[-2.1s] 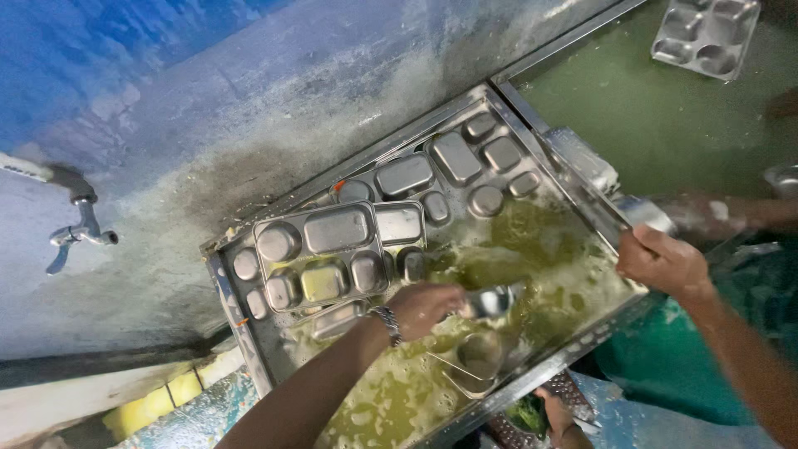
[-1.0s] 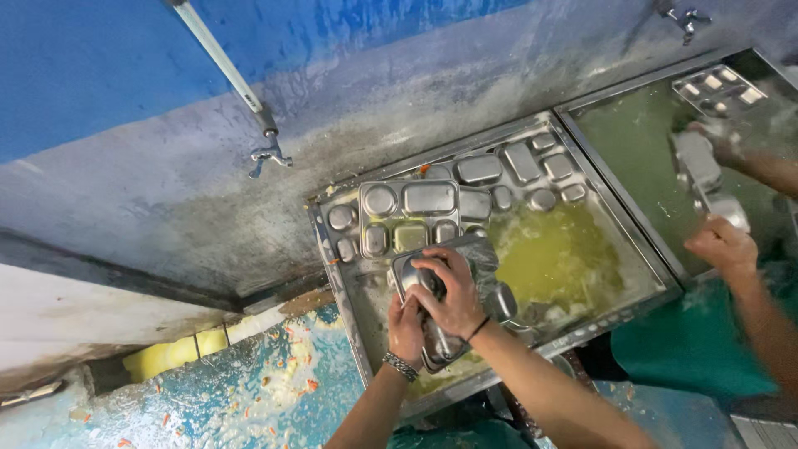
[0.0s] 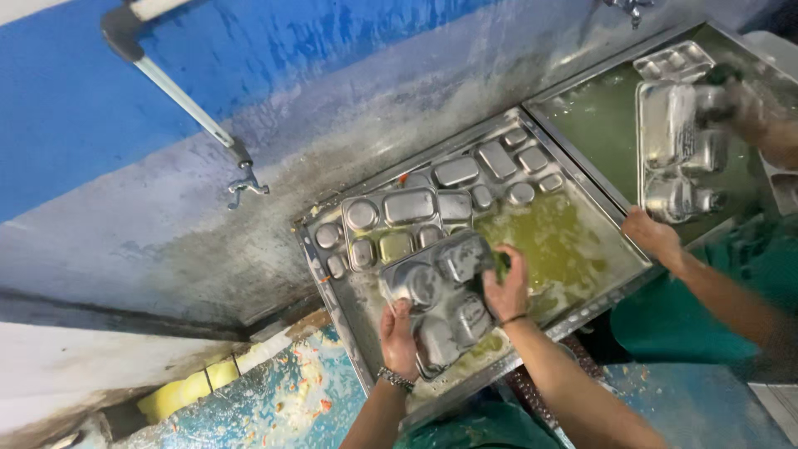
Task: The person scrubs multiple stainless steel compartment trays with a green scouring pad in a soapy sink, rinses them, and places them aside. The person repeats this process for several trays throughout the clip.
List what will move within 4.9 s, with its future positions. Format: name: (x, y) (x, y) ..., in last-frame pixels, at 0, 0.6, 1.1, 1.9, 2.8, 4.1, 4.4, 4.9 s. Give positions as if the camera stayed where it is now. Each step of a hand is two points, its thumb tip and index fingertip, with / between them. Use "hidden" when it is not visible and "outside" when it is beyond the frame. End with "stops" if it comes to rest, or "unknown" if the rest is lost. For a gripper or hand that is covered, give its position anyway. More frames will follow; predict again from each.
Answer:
steel compartment tray: (440, 302) (436, 300) (413, 248) (460, 339) (458, 336) (404, 294) (411, 314) (420, 301)
green scouring pad: (499, 266) (476, 285) (439, 356) (444, 332) (432, 314) (428, 351) (452, 319) (456, 302)
left hand: (403, 302)/(411, 297) (408, 298)/(410, 294) (385, 280)/(384, 275) (421, 314)/(425, 300) (432, 346)/(421, 310) (389, 320)/(362, 299) (389, 330)/(384, 304) (440, 354)/(414, 310)
right hand: (477, 273)/(484, 254) (476, 269)/(475, 257) (453, 313)/(436, 319) (444, 345)/(433, 324) (450, 306)/(437, 294) (433, 350)/(433, 344) (457, 321)/(458, 318) (455, 316)/(457, 310)

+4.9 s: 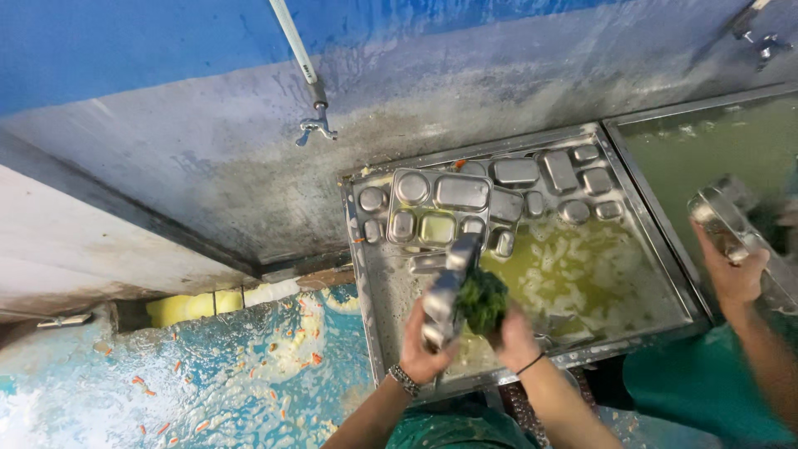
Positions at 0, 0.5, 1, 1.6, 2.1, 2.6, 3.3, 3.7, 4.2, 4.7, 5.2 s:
steel compartment tray: (449, 289) (461, 348) (468, 342) (449, 336) (447, 334) (458, 296) (435, 256) (628, 101) (746, 141) (746, 141) hidden
steel compartment tray: (559, 334) (559, 334) (559, 334) (559, 334) (559, 334) (559, 334) (559, 334) (559, 334) (559, 334) (559, 334) (539, 323)
green scouring pad: (480, 301) (542, 330) (555, 405) outside outside outside outside outside outside outside outside
left hand: (455, 344)/(440, 295) (429, 342)/(416, 302) (427, 362)/(454, 333) (439, 367)/(455, 331) (440, 377)/(441, 359) (459, 302)/(455, 286) (409, 236)/(416, 237) (570, 118)/(590, 123) (492, 225)/(480, 208) (480, 268)/(463, 229) (520, 321)/(530, 316)
right hand: (477, 314)/(479, 308) (555, 291)/(533, 303) (561, 370)/(548, 378) (585, 444)/(567, 416) (571, 437)/(563, 426) (559, 423)/(552, 397) (693, 278)/(694, 273) (731, 200)/(672, 174) (707, 194)/(636, 179) (587, 384)/(582, 380) outside

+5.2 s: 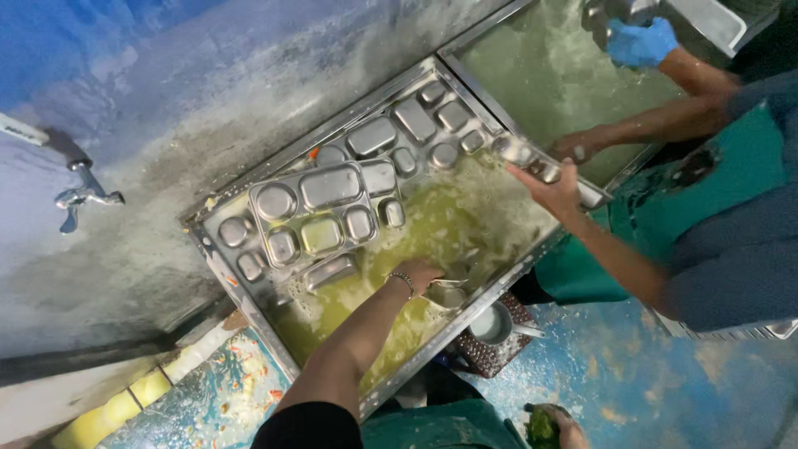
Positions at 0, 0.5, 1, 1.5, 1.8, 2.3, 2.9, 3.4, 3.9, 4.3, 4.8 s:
steel compartment tray: (449, 284) (374, 253) (268, 297) (311, 287) (317, 282) (328, 279) (308, 260) (347, 290) (366, 298) (346, 276) (331, 265)
green scouring pad: (541, 427) (458, 326) (386, 316) (354, 265) (356, 253) (368, 245) (326, 323) (365, 299) (343, 300) (338, 289) (358, 274)
left hand: (438, 282)/(446, 271) (337, 251)/(339, 247) (242, 335)/(251, 316) (319, 303)/(324, 297) (333, 308)/(336, 304) (332, 310)/(335, 307) (272, 298)/(279, 289) (311, 299)/(320, 293) (320, 286)/(334, 276) (324, 278)/(335, 270) (327, 287)/(324, 268)
right hand: (530, 405)/(526, 381) (443, 322)/(442, 310) (373, 300)/(354, 294) (344, 261)/(344, 247) (345, 243)/(348, 234) (356, 243)/(360, 227) (335, 331)/(339, 306) (355, 295)/(354, 271) (356, 307)/(335, 293) (336, 299)/(335, 279) (360, 276)/(367, 251)

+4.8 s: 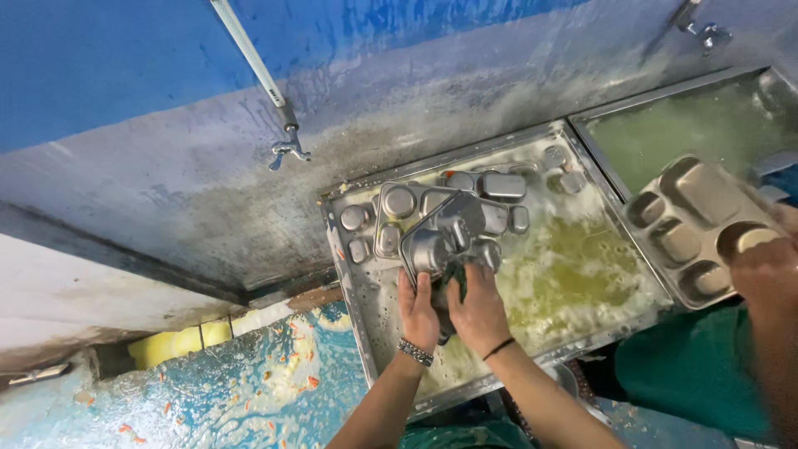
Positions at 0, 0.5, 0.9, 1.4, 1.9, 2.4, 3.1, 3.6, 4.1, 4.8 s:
steel compartment tray: (449, 256) (451, 238) (450, 229) (452, 240) (465, 265) (457, 274) (476, 270) (452, 245) (445, 246) (451, 243)
green scouring pad: (454, 279) (467, 285) (473, 270) (483, 318) (492, 275) (512, 268) (528, 274) (544, 287) (512, 301) (477, 337)
left hand: (428, 279)/(428, 264) (437, 286)/(438, 268) (443, 282)/(446, 270) (387, 266)/(390, 254) (385, 276)/(393, 266) (413, 294)/(421, 291) (424, 302)/(430, 296) (372, 280)/(378, 272) (371, 280)/(379, 272) (394, 281)/(406, 281)
right hand: (456, 281)/(467, 262) (468, 283)/(478, 262) (471, 275)/(482, 251) (480, 317)/(489, 295) (509, 300)/(513, 278) (500, 291)/(496, 271) (515, 285)/(528, 274) (536, 279)/(562, 276) (511, 285)/(516, 276) (477, 317)/(468, 310)

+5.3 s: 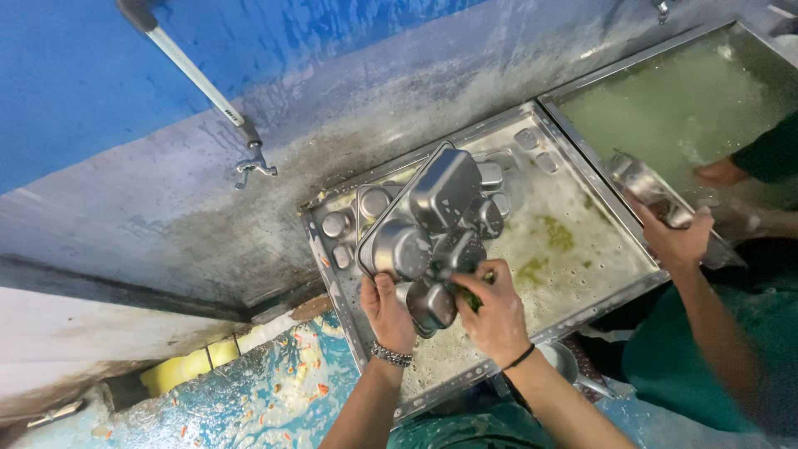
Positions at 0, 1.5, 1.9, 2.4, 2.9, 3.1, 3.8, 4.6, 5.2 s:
steel compartment tray: (431, 237) (457, 220) (443, 223) (446, 211) (432, 244) (424, 232) (414, 236) (445, 331) (477, 360)
green scouring pad: (471, 289) (444, 293) (454, 297) (494, 310) (526, 279) (522, 277) (506, 278) (482, 208) (436, 242)
left hand: (382, 276)/(391, 270) (416, 271)/(424, 263) (415, 282)/(425, 272) (404, 299)/(425, 266) (373, 276)/(399, 256) (379, 296)/(378, 277) (393, 297)/(366, 280) (385, 319)/(408, 334) (409, 333)/(426, 348)
right hand: (458, 296)/(460, 269) (450, 321)/(449, 288) (460, 315)/(459, 288) (487, 317)/(488, 290) (536, 273)/(529, 253) (556, 251)/(525, 245) (515, 252)/(499, 247) (456, 235)/(495, 244) (441, 267)/(473, 264)

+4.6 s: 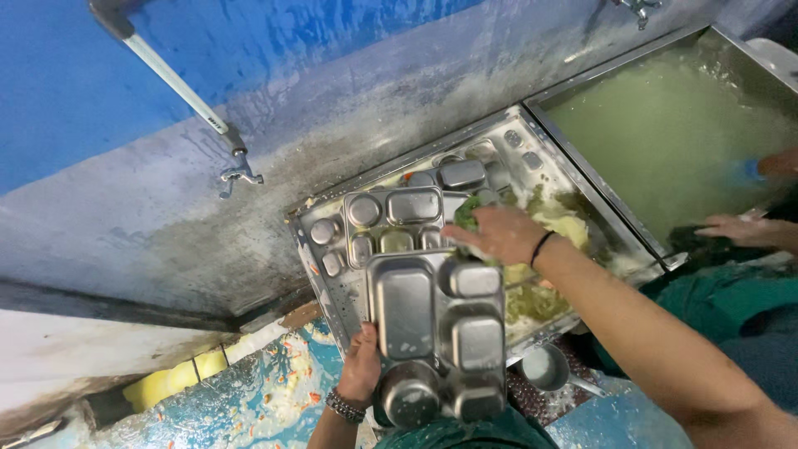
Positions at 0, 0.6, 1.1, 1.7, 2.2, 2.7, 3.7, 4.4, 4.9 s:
steel compartment tray: (438, 337) (470, 365) (463, 361) (458, 354) (469, 363) (471, 366) (456, 328) (440, 302) (468, 302)
green scouring pad: (471, 213) (427, 248) (450, 261) (502, 261) hidden hidden (518, 278) (541, 356) (508, 282)
left hand: (377, 326)/(400, 341) (401, 340)/(418, 355) (409, 338)/(426, 356) (399, 333)/(418, 353) (413, 342)/(425, 367) (412, 346)/(427, 363) (387, 317)/(412, 322) (379, 306)/(399, 313) (444, 327)/(450, 328)
right hand: (446, 241)/(485, 249) (432, 273)/(464, 269) (452, 274)/(464, 271) (497, 250)/(495, 246) (457, 278)/(471, 287) (466, 286)/(456, 283) (515, 278)/(521, 247) (558, 337)/(546, 322) (493, 292)/(496, 270)

